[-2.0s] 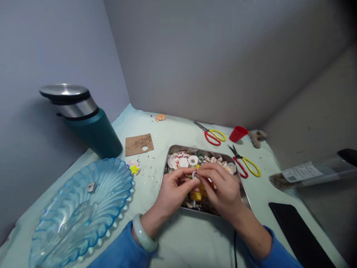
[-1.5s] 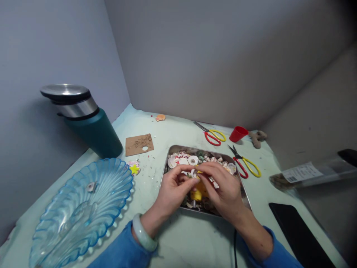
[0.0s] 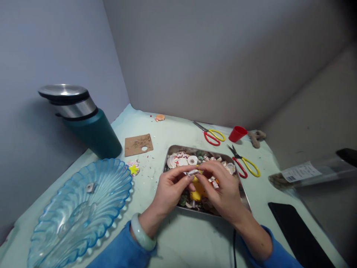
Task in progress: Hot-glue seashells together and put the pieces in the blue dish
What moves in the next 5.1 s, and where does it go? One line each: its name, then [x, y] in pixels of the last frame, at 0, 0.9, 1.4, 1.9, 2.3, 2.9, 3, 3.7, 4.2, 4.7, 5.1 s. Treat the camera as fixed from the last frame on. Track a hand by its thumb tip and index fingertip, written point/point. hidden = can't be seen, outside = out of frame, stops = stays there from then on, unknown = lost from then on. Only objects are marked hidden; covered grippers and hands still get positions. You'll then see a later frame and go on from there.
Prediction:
left hand: [195, 176]/[196, 168] [195, 172]/[195, 171] [194, 172]/[195, 172] [195, 173]/[196, 172] [195, 175]/[195, 167] [195, 174]/[192, 170] [196, 174]/[192, 170] [195, 173]/[193, 172] [191, 171]/[189, 171] [195, 173]/[192, 175] [191, 173]/[189, 173]
right hand: [202, 174]/[198, 171] [202, 174]/[198, 173] [200, 176]/[195, 173] [200, 175]/[196, 174] [202, 174]/[199, 175] [200, 176]/[197, 176] [200, 176]/[197, 175] [200, 176]/[196, 174] [198, 176]/[197, 176] stops

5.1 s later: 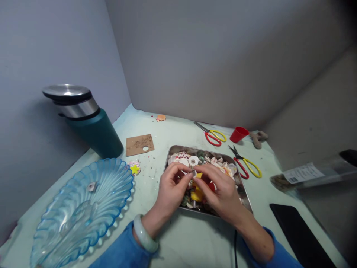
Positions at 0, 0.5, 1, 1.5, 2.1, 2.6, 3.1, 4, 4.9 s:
left hand: [192, 173]/[191, 174] [192, 173]/[192, 176] [194, 175]/[194, 175] [194, 175]/[192, 172] [196, 175]/[192, 169] [197, 176]/[194, 169] [197, 176]/[192, 170] [193, 173]/[192, 166] [196, 174]/[194, 171]

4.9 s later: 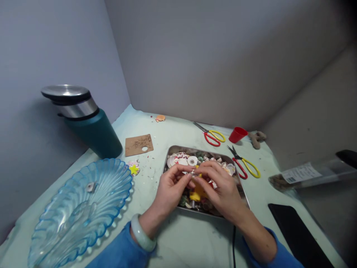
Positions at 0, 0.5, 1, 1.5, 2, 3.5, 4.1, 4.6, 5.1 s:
right hand: [199, 176]/[195, 174] [201, 176]/[196, 174] [200, 177]/[195, 172] [201, 175]/[194, 169] [197, 178]/[191, 168] [203, 175]/[201, 172] [201, 176]/[194, 174] [201, 174]/[196, 171] [214, 184]/[211, 181]

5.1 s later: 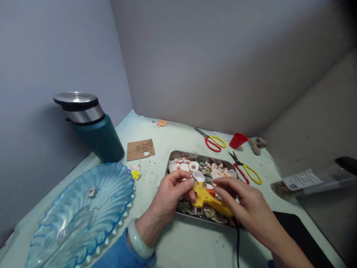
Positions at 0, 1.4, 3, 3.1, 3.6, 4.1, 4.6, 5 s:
yellow hot glue gun: [206, 197] [222, 187] [217, 194] [217, 194] [216, 195] [218, 197] [217, 197] [217, 199]
small white seashell: [199, 176] [188, 168] stops
left hand: [195, 179]/[192, 181] [187, 170]/[183, 173] [187, 171]/[184, 174] [188, 172]/[185, 174] [191, 172]/[186, 175] [191, 173]/[187, 175] [190, 172]/[185, 175] [188, 171]/[183, 174]
right hand: [217, 189]/[214, 187] [215, 203]/[207, 194] [211, 208]/[209, 199] [210, 208]/[208, 199] [209, 208]/[205, 199] [209, 209]/[206, 199] [210, 210]/[208, 201] [211, 211]/[208, 202]

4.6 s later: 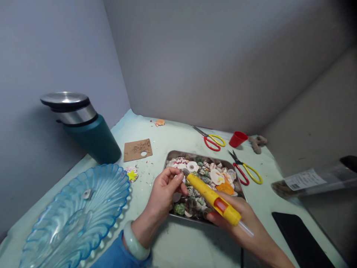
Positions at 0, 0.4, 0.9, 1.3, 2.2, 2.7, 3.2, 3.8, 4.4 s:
yellow hot glue gun: [214, 199] [214, 202] [215, 201] [214, 202] [207, 197] [202, 205] stops
small white seashell: [186, 173] [184, 171] [187, 173] [187, 173] [185, 173] [188, 177] stops
left hand: [186, 173]/[181, 176] [184, 172]/[179, 175] [186, 174]/[182, 177] [186, 173]/[181, 177] [182, 173]/[180, 176] [187, 177]/[184, 180] [190, 179]/[187, 181] [191, 182]/[187, 178] [190, 181]/[189, 177]
right hand: [207, 213]/[205, 203] [208, 215]/[204, 204] [209, 214]/[205, 202] [210, 215]/[206, 203] [214, 208]/[209, 190] [197, 182]/[190, 174] [193, 185]/[187, 180] [194, 179]/[189, 176] [195, 180]/[192, 178]

